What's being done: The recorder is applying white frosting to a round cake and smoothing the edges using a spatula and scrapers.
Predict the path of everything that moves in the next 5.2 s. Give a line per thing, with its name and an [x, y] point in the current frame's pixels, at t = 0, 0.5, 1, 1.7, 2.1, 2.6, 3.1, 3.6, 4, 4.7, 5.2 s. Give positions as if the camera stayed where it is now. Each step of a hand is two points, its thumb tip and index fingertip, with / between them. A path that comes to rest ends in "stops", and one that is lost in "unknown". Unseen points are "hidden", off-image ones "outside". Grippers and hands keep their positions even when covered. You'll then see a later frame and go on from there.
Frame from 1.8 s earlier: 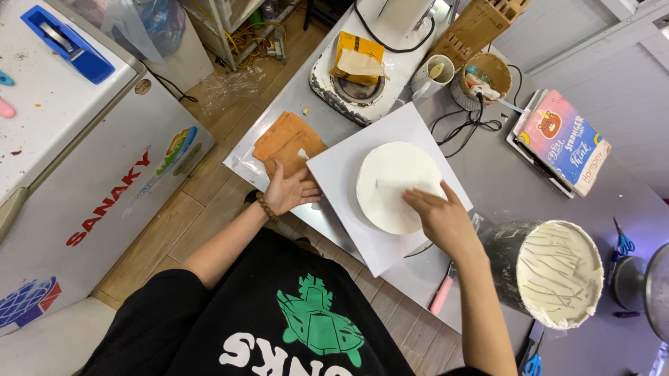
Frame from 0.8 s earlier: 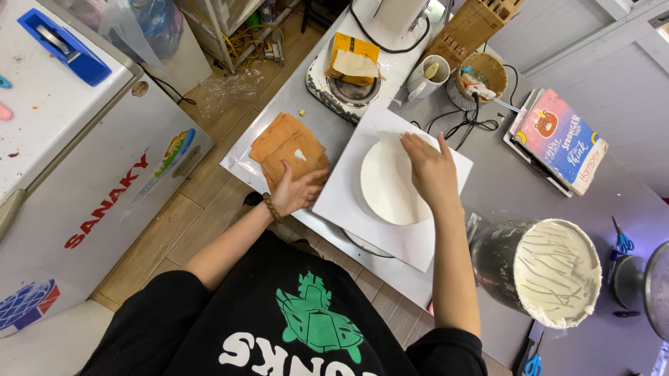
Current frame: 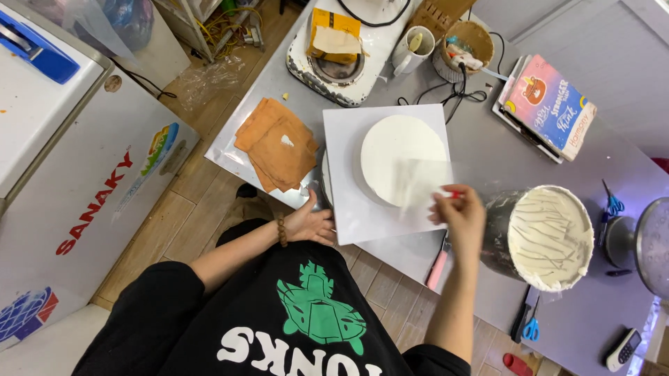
white frosted cake on square board: [401, 163] [402, 176] [381, 166] [397, 176] [380, 167] [401, 162] [397, 174] [397, 168] stops
clear plastic scraper: [424, 191] [425, 203] [408, 190] [425, 195] [417, 181] [453, 184] [402, 183] [664, 310] [592, 297] [578, 312] [541, 274]
metal cake turntable: [326, 180] hidden hidden hidden [421, 217] [327, 157] hidden hidden hidden hidden hidden
left hand: [310, 189]/[346, 213] [259, 137]/[312, 140] [296, 142]/[332, 150] [304, 149]/[345, 174] [282, 155]/[323, 161] [280, 161]/[329, 177] [277, 156]/[332, 175] [289, 163]/[331, 177] [294, 168]/[326, 174] [292, 164]/[326, 173] [298, 169]/[328, 175]
right hand: [439, 195]/[444, 189] [431, 209]/[441, 207] [416, 197]/[427, 193] [431, 202]/[444, 199] [426, 189]/[438, 185] [461, 186]/[473, 183] [416, 180]/[419, 178] [621, 299]/[634, 315] [574, 305]/[585, 299] [575, 333]/[589, 331] [537, 287]/[538, 289]

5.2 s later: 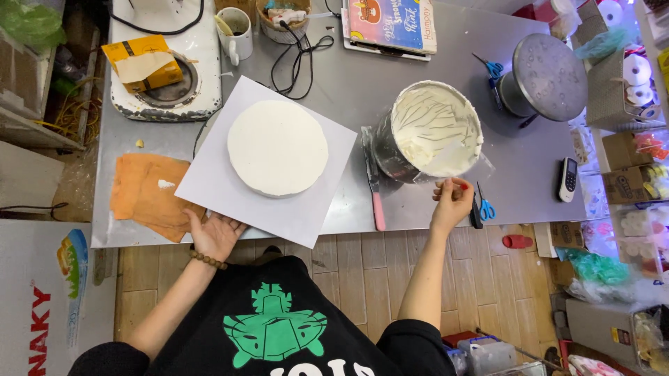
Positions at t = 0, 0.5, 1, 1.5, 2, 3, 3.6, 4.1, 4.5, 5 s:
white frosted cake on square board: [276, 149] [276, 147] [279, 144] [264, 141] [265, 159] [270, 141] [273, 164] [275, 142] [263, 157] [281, 146]
clear plastic scraper: [447, 167] [407, 195] [358, 176] [314, 169] [312, 194] [311, 185] [319, 202] [312, 189] [310, 199] [324, 187]
metal cake turntable: hidden hidden [200, 163] [263, 217] [326, 152] [258, 218] [244, 213] [233, 210] hidden hidden
left hand: [180, 209]/[225, 195] [187, 207]/[233, 197] [172, 204]/[222, 188] [184, 199]/[241, 194] [177, 196]/[219, 183] [170, 193]/[226, 179] [209, 202]/[250, 190] [195, 196]/[244, 192] [199, 196]/[241, 187] [167, 195]/[218, 178]
right hand: [450, 179]/[452, 181] [426, 205]/[420, 206] [356, 197]/[366, 183] [314, 193]/[317, 179] [307, 219]/[311, 206] [304, 209]/[308, 195] [315, 229]/[318, 215] [308, 214]/[311, 200] [308, 225]/[311, 212] [320, 210]/[322, 197]

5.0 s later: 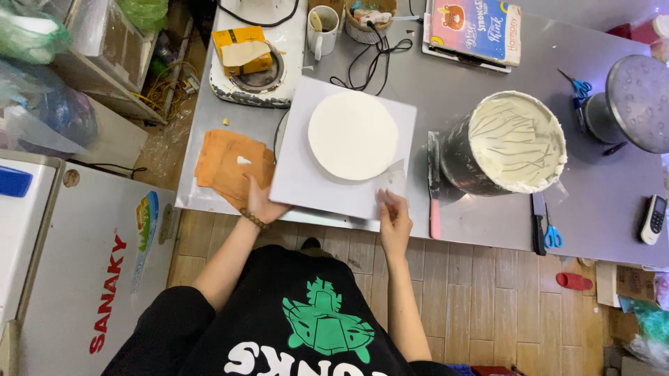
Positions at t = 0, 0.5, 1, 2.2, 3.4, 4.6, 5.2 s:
white frosted cake on square board: [351, 137] [332, 141] [348, 153] [341, 154] [353, 118] [341, 111] [341, 111]
clear plastic scraper: [391, 181] [374, 179] [387, 194] [414, 220] [424, 224] [365, 211] [239, 199]
beige paper tissue: [245, 52] [245, 52] [245, 52] [245, 52] [245, 52] outside [214, 168]
left hand: [245, 167]/[288, 159] [219, 173]/[270, 162] [276, 179]/[311, 174] [226, 172]/[277, 163] [324, 178]/[335, 185] outside [187, 175]/[197, 173]
right hand: [383, 203]/[387, 191] [369, 204]/[373, 192] [383, 217]/[386, 205] [413, 239]/[415, 231] [442, 235]/[454, 225] [379, 222]/[391, 209] [257, 180]/[253, 178]

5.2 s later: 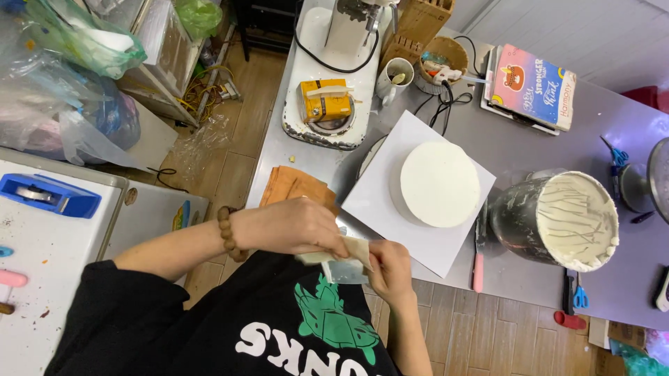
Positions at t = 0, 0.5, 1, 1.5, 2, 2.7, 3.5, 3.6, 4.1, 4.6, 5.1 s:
white frosted cake on square board: [437, 186] [437, 186] [437, 186] [437, 186] [437, 179] [440, 177] [433, 172] [433, 171] [428, 168] stops
clear plastic scraper: [346, 268] [370, 270] [444, 242] [483, 220] [424, 170] [441, 173] [525, 178] [509, 189] [406, 162] [431, 165] [442, 191]
beige paper tissue: [345, 251] [391, 227] [351, 279] [328, 189] [337, 214] [336, 213] [345, 210] [345, 201] [349, 207] [349, 205] [319, 172]
metal cake turntable: [371, 157] [371, 157] [371, 157] [371, 157] [371, 157] [371, 157] [364, 189] [366, 200] [375, 211] [367, 202] [367, 202]
left hand: [332, 264]/[336, 260] [373, 239]/[383, 238] [349, 265]/[357, 265] [339, 193]/[334, 191] [354, 189]/[358, 192] [355, 197]/[353, 204] [358, 195]/[355, 205] [358, 186]/[360, 191] [365, 202]/[364, 200] [364, 202]/[365, 197] [316, 169]/[319, 165]
right hand: [364, 252]/[361, 250] [406, 279]/[406, 271] [480, 267]/[470, 264] [494, 236]/[508, 229] [436, 164]/[442, 161] [459, 174]/[465, 172] [557, 190]/[561, 187] [549, 180]/[550, 175] [424, 156]/[451, 128] [445, 163]/[474, 137] [464, 192]/[475, 183]

